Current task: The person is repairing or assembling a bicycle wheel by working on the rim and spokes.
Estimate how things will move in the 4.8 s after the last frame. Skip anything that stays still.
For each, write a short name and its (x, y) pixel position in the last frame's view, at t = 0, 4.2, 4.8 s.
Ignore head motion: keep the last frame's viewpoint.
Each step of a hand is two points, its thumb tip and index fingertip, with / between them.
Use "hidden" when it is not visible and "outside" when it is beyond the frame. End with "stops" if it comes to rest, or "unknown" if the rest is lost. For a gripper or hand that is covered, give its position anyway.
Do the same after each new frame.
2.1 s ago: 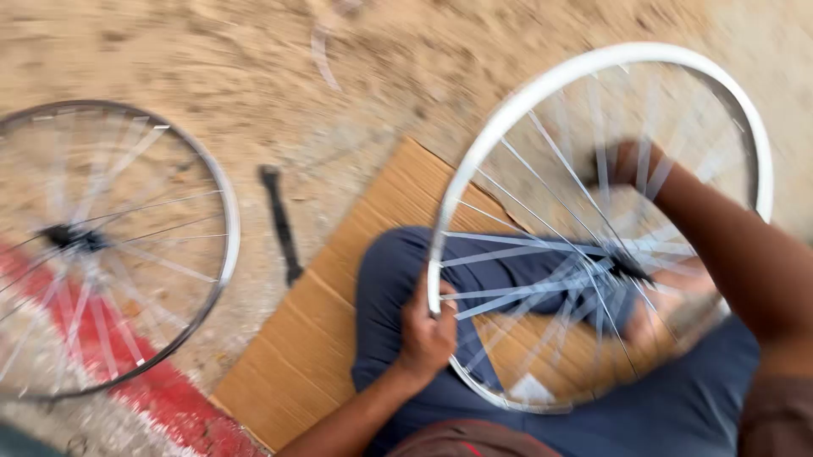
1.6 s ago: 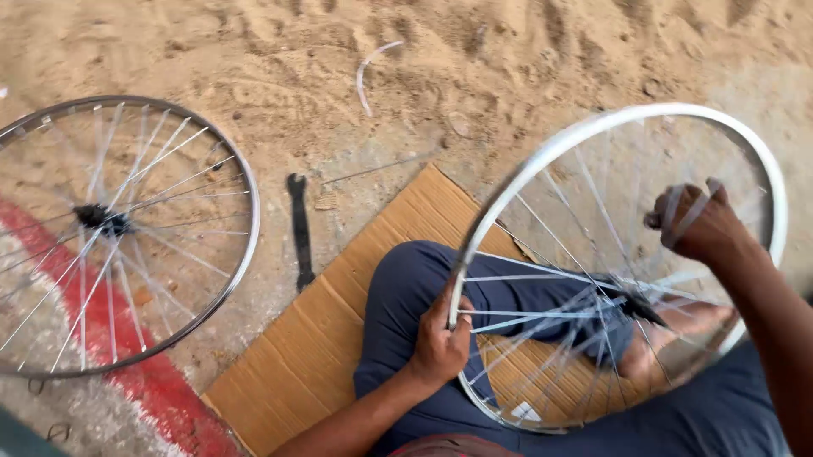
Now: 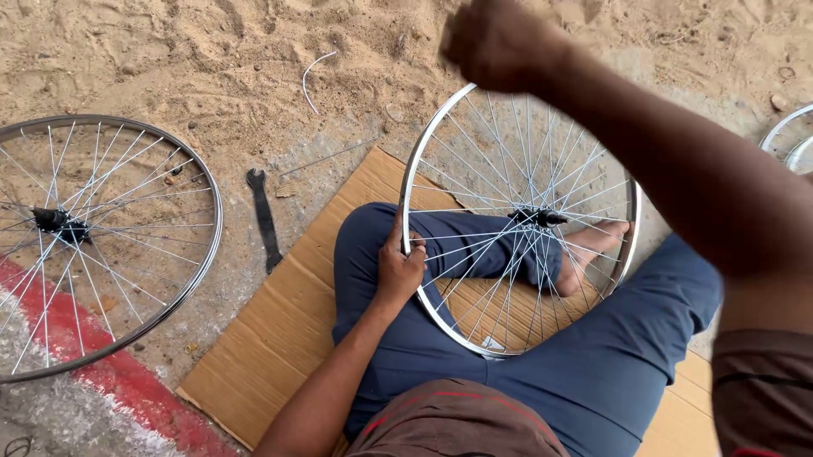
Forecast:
silver spoked bicycle wheel: (531, 216) (511, 159) (564, 152)
left hand: (420, 247)/(403, 202) (405, 187)/(381, 138) (442, 167)/(432, 105)

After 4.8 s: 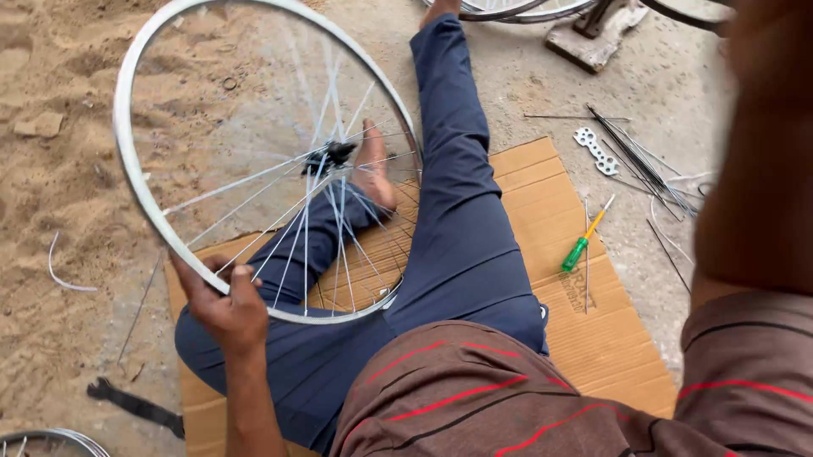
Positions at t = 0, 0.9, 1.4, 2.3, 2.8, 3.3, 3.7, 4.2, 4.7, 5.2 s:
silver spoked bicycle wheel: (311, 159) (301, 205) (308, 210) (311, 181) (301, 198) (310, 203) (304, 214) (291, 213) (295, 204) (285, 206)
round metal spoke wrench: hidden hidden (264, 232) (242, 254) (233, 254) (255, 259) (268, 267) (271, 268) (213, 274) (204, 268)
left hand: (240, 270)/(170, 244) (240, 312)/(180, 281) (252, 307)/(185, 279) (242, 305)/(190, 269) (231, 313)/(176, 273) (7, 248)/outside outside (251, 327)/(175, 298) (202, 317)/(170, 286) (194, 316)/(156, 287)

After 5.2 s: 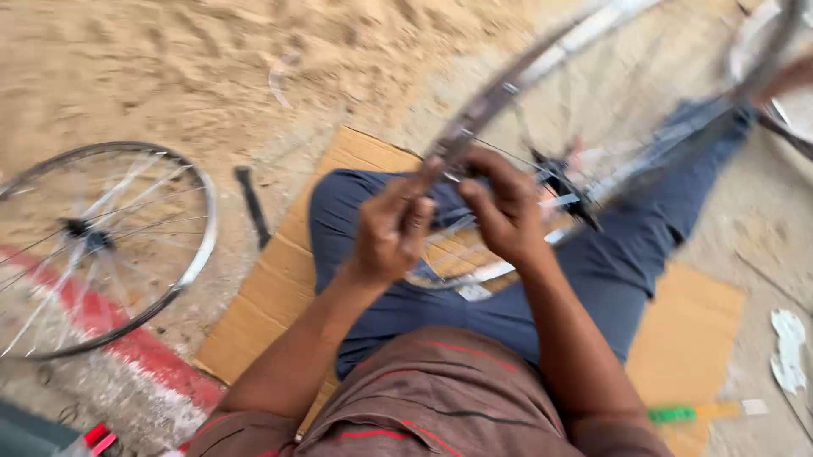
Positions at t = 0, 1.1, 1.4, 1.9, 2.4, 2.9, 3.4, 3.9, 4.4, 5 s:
silver spoked bicycle wheel: (569, 180) (583, 175) (589, 179) (591, 178) (591, 172) (593, 185) (585, 184) (562, 195) (418, 217) (465, 206)
round metal spoke wrench: (455, 170) (488, 191) (463, 187) (465, 178) (462, 173) (470, 182) (459, 165) hidden hidden hidden
left hand: (434, 200)/(437, 159) (462, 226)/(467, 184) (438, 220)/(437, 176) (435, 212)/(432, 167) (432, 213)/(432, 168) (427, 208)/(432, 163) (414, 204)/(414, 152) (412, 209)/(407, 161) (414, 184)/(414, 175) (405, 170)/(401, 165)
right hand: (466, 189)/(464, 168) (476, 195)/(497, 162) (450, 193)/(470, 156) (459, 198)/(478, 166) (454, 181)/(470, 143) (459, 205)/(476, 160) (459, 189)/(474, 151) (447, 173)/(457, 159) unknown

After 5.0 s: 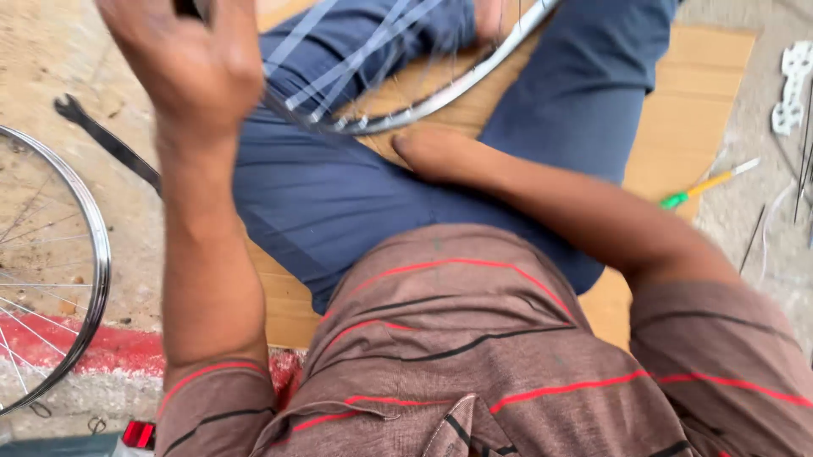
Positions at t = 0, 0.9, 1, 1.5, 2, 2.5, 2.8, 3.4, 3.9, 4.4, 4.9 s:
silver spoked bicycle wheel: (394, 32) outside outside outside outside outside outside outside outside (577, 23) outside
round metal spoke wrench: hidden (409, 33) (423, 32) (437, 26) (405, 94) outside (535, 35) (365, 31) (341, 10) (336, 11) outside
left hand: outside (317, 89)/outside (325, 94)/(249, 16) (363, 123)/(293, 48) (376, 178)/(348, 94) (335, 103)/outside (343, 72)/outside (320, 79)/outside (295, 71)/outside (266, 79)/outside (260, 56)/outside
right hand: (407, 154)/(406, 149) (373, 72)/outside (363, 75)/outside (382, 60)/outside (416, 120)/(384, 97) (421, 104)/outside (509, 53)/outside (345, 18)/outside (321, 39)/outside (343, 34)/outside (318, 13)/outside

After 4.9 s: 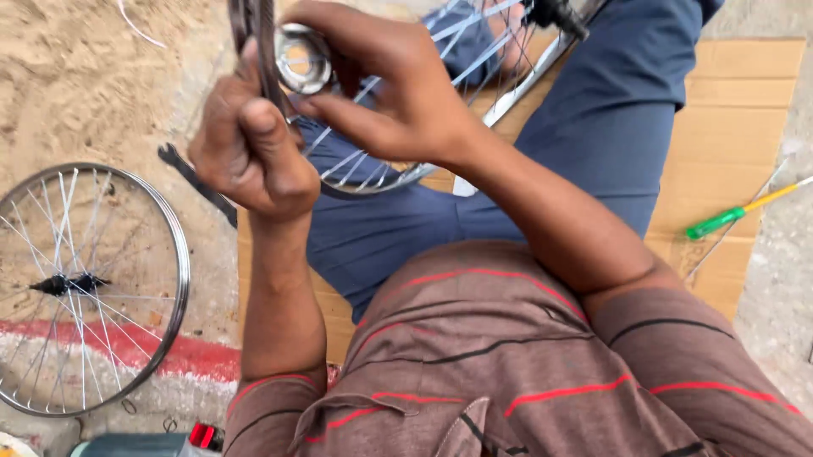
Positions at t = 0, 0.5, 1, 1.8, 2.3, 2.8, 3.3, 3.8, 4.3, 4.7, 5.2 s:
silver spoked bicycle wheel: (527, 15) (527, 19) (517, 23) (530, 7) outside outside outside outside outside outside outside
round metal spoke wrench: (301, 58) (332, 72) (300, 57) (296, 56) (313, 54) outside outside (426, 22) (411, 40) (419, 19) (441, 31)
left hand: (258, 105)/(258, 46) (289, 115)/(278, 61) (259, 100)/(259, 44) (276, 101)/(259, 46) (287, 98)/(271, 41) (409, 93)/(372, 23) (387, 96)/(336, 11) (386, 108)/(347, 29) (381, 115)/(329, 42) (385, 110)/(337, 28) (397, 119)/(362, 36)
right hand: (305, 72)/(292, 25) (327, 99)/(341, 68) (302, 69)/(331, 47) (316, 83)/(289, 22) (317, 84)/(310, 19) outside outside (406, 42)/outside (401, 53)/outside (397, 50)/outside (423, 30)/outside

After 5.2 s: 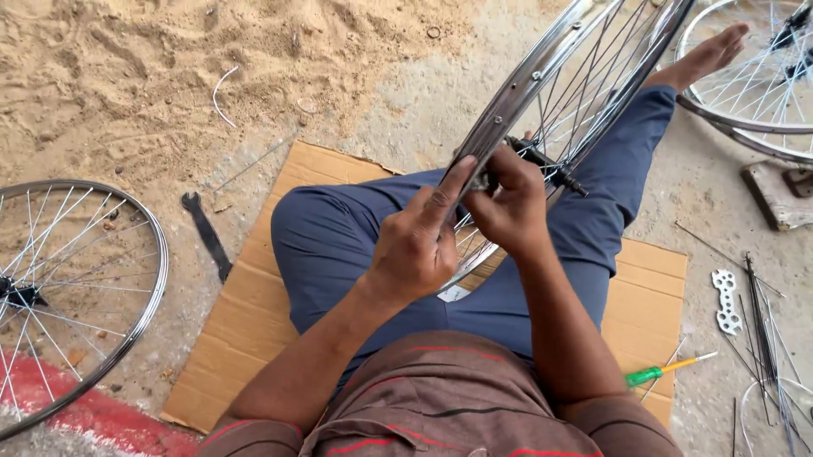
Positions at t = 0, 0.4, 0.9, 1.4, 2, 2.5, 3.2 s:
silver spoked bicycle wheel: (546, 155) (554, 151) (560, 158) (561, 142) (575, 161) (575, 159) (587, 165)
round metal spoke wrench: (479, 182) (483, 179) (495, 192) (508, 206) (413, 173) (409, 173) (468, 191)
left hand: (446, 220)/(466, 161) (448, 217)/(468, 158) (474, 223)/(453, 152) (478, 230)/(449, 169) (426, 196)/(429, 155) (428, 199)/(429, 158) (488, 229)/(487, 178)
right hand: (468, 178)/(471, 160) (475, 183)/(482, 160) (477, 179)/(490, 155) (493, 199)/(507, 180) (428, 162)/(448, 132) (438, 167)/(447, 137) (485, 195)/(496, 168)

